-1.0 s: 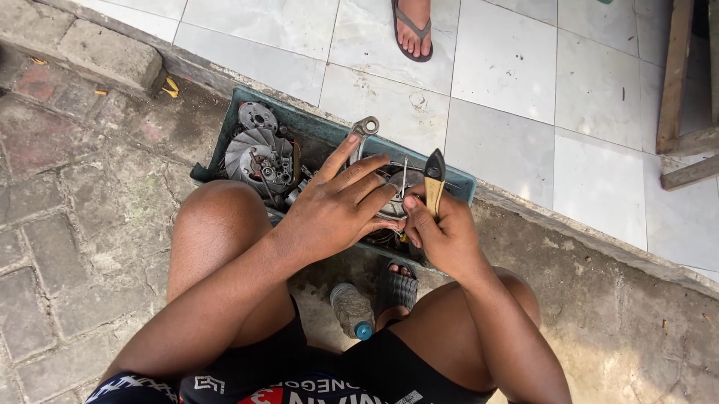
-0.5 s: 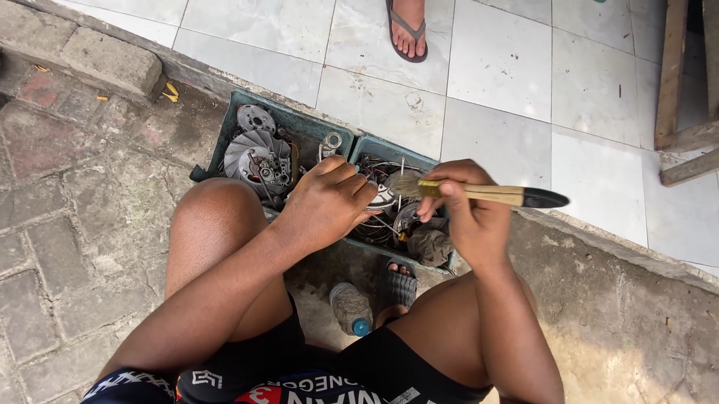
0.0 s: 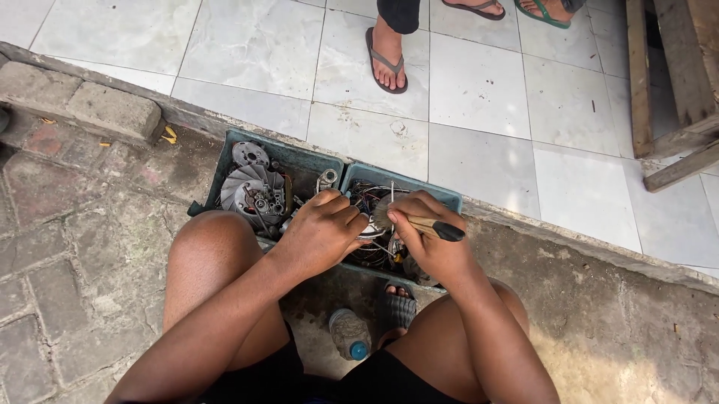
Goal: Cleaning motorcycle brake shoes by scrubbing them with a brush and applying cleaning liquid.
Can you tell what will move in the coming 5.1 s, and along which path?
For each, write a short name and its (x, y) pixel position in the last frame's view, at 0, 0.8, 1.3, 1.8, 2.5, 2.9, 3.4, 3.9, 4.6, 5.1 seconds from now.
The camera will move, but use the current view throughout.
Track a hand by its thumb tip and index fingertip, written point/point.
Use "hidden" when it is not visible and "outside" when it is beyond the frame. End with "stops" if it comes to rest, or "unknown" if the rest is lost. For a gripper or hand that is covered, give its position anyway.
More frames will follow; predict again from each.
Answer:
wooden paintbrush with black handle tip: (420, 223) (418, 209) (417, 203) (415, 209) (423, 221) (411, 225) (381, 244) (383, 254) (379, 260) (396, 245)
curved metal brake shoe: (348, 218) (355, 223) (359, 222) (354, 227) (338, 219) (342, 213) (338, 211) (337, 215) (344, 231) (345, 234)
left hand: (364, 239)/(361, 221) (372, 248)/(365, 228) (376, 250)/(367, 229) (376, 252)/(368, 231) (340, 183)/(357, 178) (342, 183)/(362, 181) (336, 178)/(356, 179) (338, 184)/(360, 184) (340, 183)/(346, 188) (341, 187)/(347, 192)
right hand: (396, 209)/(388, 208) (402, 208)/(387, 220) (400, 200)/(395, 212) (401, 201)/(395, 213) (394, 216)/(392, 194) (383, 209)/(374, 196) (359, 245)/(342, 246) (359, 228)/(347, 210) (359, 229)/(350, 213) (365, 225)/(356, 211)

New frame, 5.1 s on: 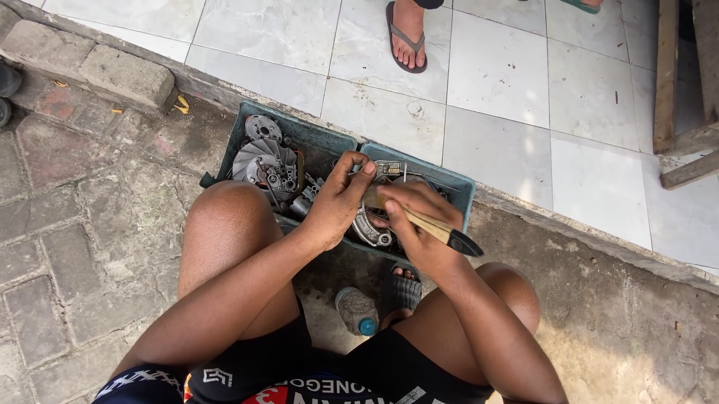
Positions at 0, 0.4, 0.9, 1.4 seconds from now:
wooden paintbrush with black handle tip: (420, 222) (437, 213) (466, 195) (401, 227)
curved metal brake shoe: (364, 211) (369, 205) (368, 192) (362, 184)
left hand: (363, 163)/(368, 169) (380, 161)/(390, 169) (368, 164)/(385, 161) (356, 159)/(376, 162)
right hand: (389, 201)/(381, 186) (413, 184)/(410, 165) (439, 181)/(427, 169) (374, 222)/(366, 217)

